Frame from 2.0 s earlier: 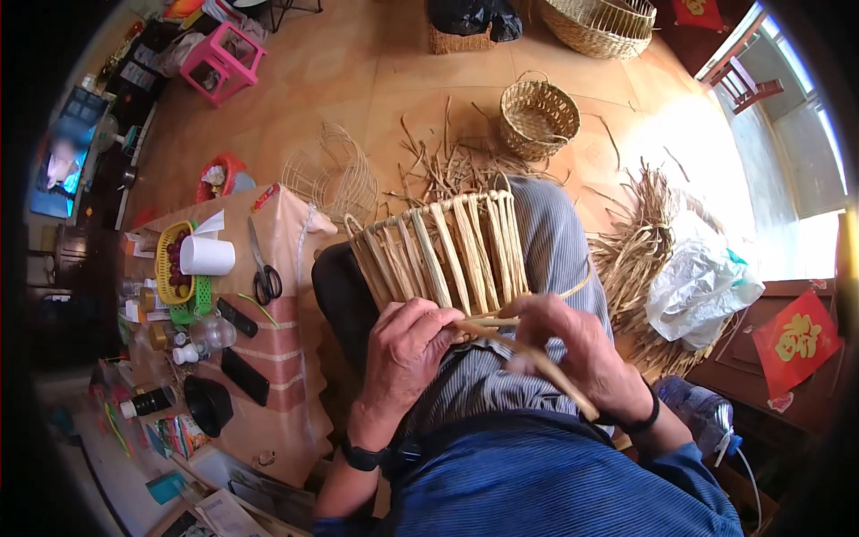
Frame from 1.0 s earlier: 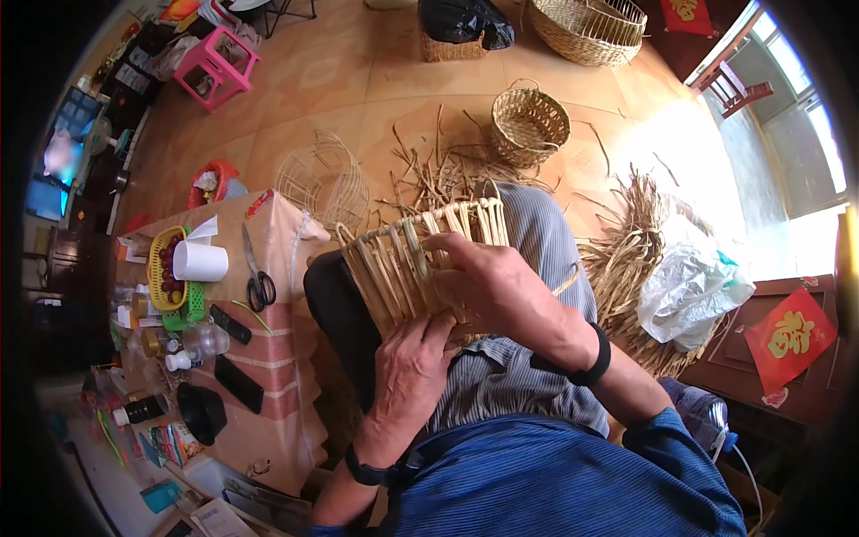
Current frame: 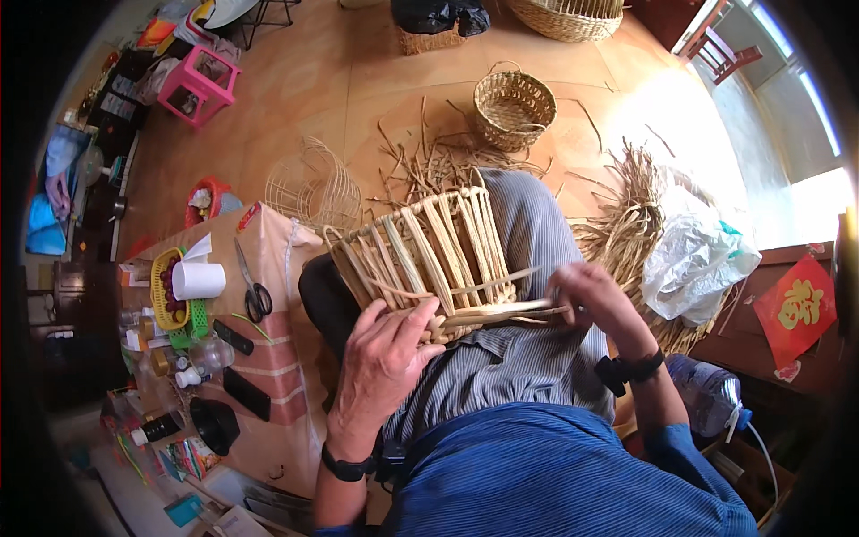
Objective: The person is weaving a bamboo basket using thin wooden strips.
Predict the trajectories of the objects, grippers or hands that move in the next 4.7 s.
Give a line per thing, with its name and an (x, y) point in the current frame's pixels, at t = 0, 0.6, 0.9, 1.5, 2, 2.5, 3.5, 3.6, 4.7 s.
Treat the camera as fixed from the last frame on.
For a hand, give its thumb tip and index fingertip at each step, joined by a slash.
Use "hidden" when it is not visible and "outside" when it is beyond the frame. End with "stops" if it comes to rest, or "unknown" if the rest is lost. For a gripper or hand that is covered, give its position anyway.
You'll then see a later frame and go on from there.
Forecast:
partly woven basket with loop handles: (421, 259) (417, 261) (419, 257) (426, 255) (410, 263) (404, 268) (412, 248) (410, 249) (416, 265)
long straw weaving strands: (503, 309) (515, 313) (527, 290) (519, 293) (460, 245) (443, 245) (406, 272) (406, 272) (487, 356)
left hand: (432, 345)/(434, 306) (453, 338)/(454, 306) (456, 327)/(452, 308) (452, 320)/(439, 310) (462, 339)/(449, 290) (454, 329)/(450, 309) (442, 339)/(433, 324) (442, 340)/(433, 325) (410, 350)/(396, 320)
right hand: (560, 270)/(551, 297) (544, 319)/(536, 321) (623, 249)/(608, 266) (500, 369)/(490, 344) (462, 232)/(458, 250) (445, 268)/(453, 264) (435, 299)/(430, 280) (437, 301)/(430, 278) (641, 250)/(638, 261)

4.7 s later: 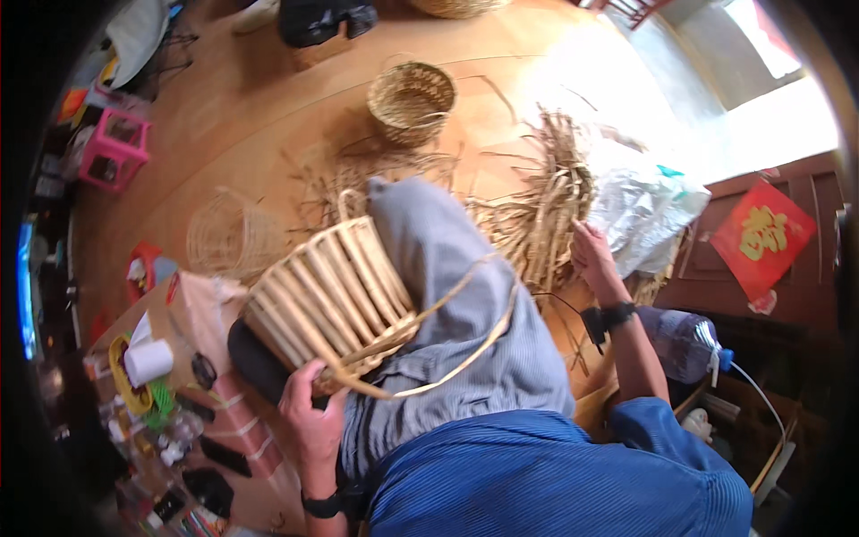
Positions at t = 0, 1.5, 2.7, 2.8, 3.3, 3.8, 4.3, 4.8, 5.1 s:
long straw weaving strands: (423, 376) (439, 372) hidden hidden hidden (386, 369) (386, 375) (389, 363) (390, 365)
left hand: (346, 386)/(322, 363) (341, 387)/(319, 366) (352, 329)/(345, 328) (352, 327)/(345, 325) (351, 328)/(341, 321) (343, 353)/(335, 349) (341, 374)/(338, 366) (347, 368)/(337, 361) (343, 365)/(337, 345)
right hand: (575, 220)/(574, 232) (527, 224)/(525, 228) (380, 326)/(392, 322) (370, 326)/(387, 323) (371, 333)/(373, 326) (363, 347)/(374, 331) (380, 361)/(384, 335) (385, 330)/(383, 320) (407, 356)/(397, 347)

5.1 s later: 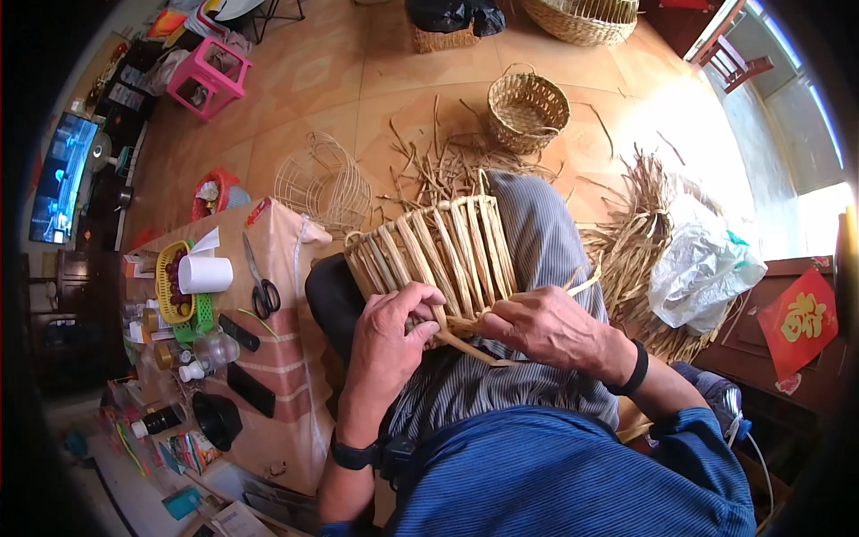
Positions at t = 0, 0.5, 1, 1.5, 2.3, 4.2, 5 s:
long straw weaving strands: (481, 336) (491, 310) (493, 314) (470, 257) hidden (497, 271) (523, 311)
left hand: (433, 326)/(435, 304) (437, 322)/(446, 308) (448, 332)/(450, 318) (451, 328)/(439, 296) (458, 336)/(464, 314) (442, 343)/(442, 314) (415, 353)/(410, 322)
right hand: (499, 331)/(493, 320) (479, 360)/(496, 341) (532, 294)/(530, 338) (473, 233)/(468, 250) (444, 246)/(446, 234) (560, 257)/(551, 270) (655, 245)/(649, 253)

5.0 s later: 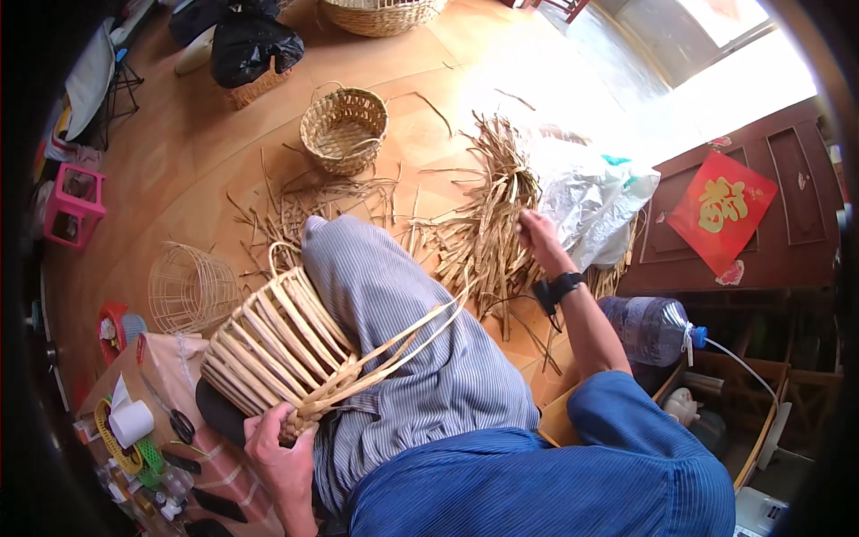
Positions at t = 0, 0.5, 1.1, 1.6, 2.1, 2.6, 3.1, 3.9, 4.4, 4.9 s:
partly woven basket with loop handles: (279, 349) (280, 355) (278, 358) (278, 353) (270, 353) (262, 355) (266, 357) (262, 352) stops
long straw weaving strands: (389, 352) (392, 360) (394, 363) (395, 358) (376, 362) (331, 384) (327, 385) (410, 346) (418, 342) (415, 341)
thin straw strip: hidden hidden (491, 272) (478, 321) (452, 210) (314, 365) (315, 366) (310, 392) stops
left hand: (309, 431)/(288, 409) (307, 441)/(282, 419) (308, 443)/(282, 419) (309, 440)/(283, 418) (290, 417)/(273, 397) (300, 396)/(274, 367) (304, 390)/(288, 372) (302, 393)/(281, 374) (302, 397)/(283, 377) (300, 404)/(290, 393)
right hand: (522, 210)/(518, 221) (479, 272)/(474, 257) (488, 271)/(490, 271) (479, 336)/(468, 331) (453, 228)/(449, 219) (334, 371)/(332, 358) (328, 375)/(333, 367) (314, 390)/(315, 381) (317, 397)/(316, 383) (323, 399)/(321, 383)

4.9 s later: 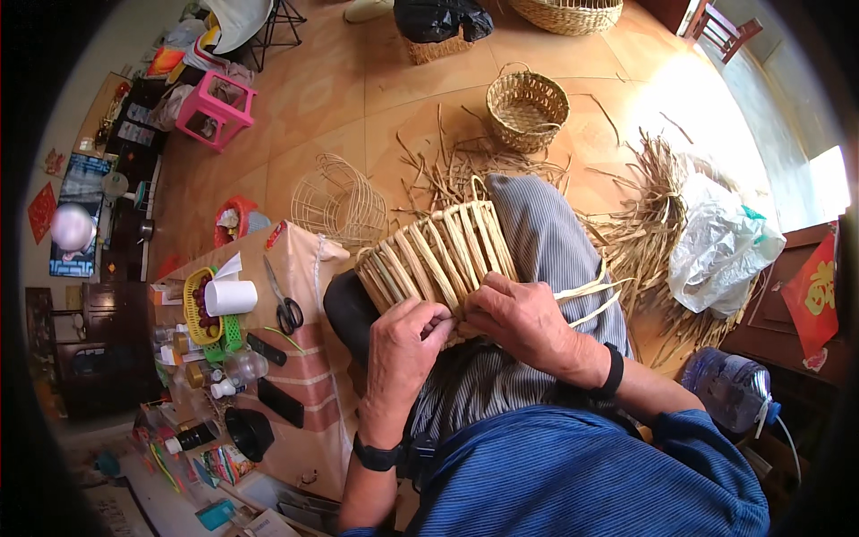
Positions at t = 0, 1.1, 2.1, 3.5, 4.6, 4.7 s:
partly woven basket with loop handles: (438, 260) (437, 265) (432, 269) (428, 272) stops
long straw weaving strands: (580, 295) (564, 291) (556, 285) (533, 224) (457, 287) (455, 288)
thin straw strip: (459, 320) (484, 316) (482, 320) hidden hidden hidden
left hand: (445, 323)/(442, 310) (455, 319)/(459, 308) (454, 323)/(461, 310) (469, 322)/(457, 310) (463, 329)/(461, 308) (463, 330)/(462, 309)
right hand: (474, 324)/(479, 307) (494, 345)/(502, 328) (505, 332)/(505, 319) (633, 179)/(619, 201) (448, 269)/(445, 262) (447, 267)/(442, 259)

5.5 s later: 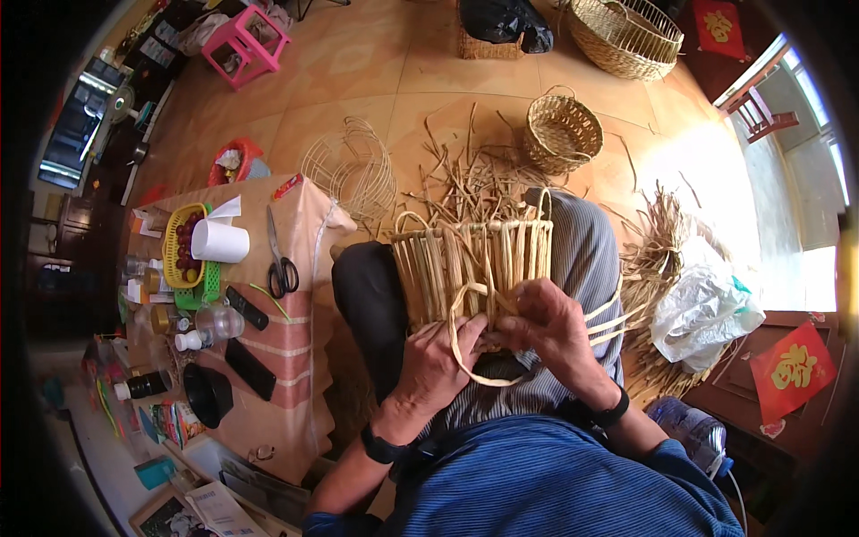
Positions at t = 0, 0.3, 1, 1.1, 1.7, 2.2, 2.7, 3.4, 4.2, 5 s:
partly woven basket with loop handles: (472, 275) (479, 268) (472, 280) (477, 278) (480, 277) (478, 277) (477, 280) (478, 278) (489, 272) (486, 256)
long straw weaving strands: (476, 290) (494, 289) (495, 313) (506, 312) (516, 324) (552, 322) (572, 333) (557, 336) (575, 328) (539, 269)
left hand: (473, 347)/(480, 320) (473, 344)/(478, 318) (469, 354)/(471, 336) (479, 356)/(479, 337) (475, 353)/(476, 332) (476, 352)/(476, 331) (475, 355)/(476, 330) (471, 365)/(477, 333) (478, 361)/(476, 338) (472, 342)/(453, 327)
right hand: (503, 321)/(509, 296) (510, 297)/(512, 280) (529, 318)/(529, 320) (540, 313)/(541, 321) (528, 349)/(536, 339) (642, 276)/(634, 266) (696, 279)/(681, 285) (686, 273)/(681, 285) (530, 391)/(539, 380) (449, 335)/(457, 310)

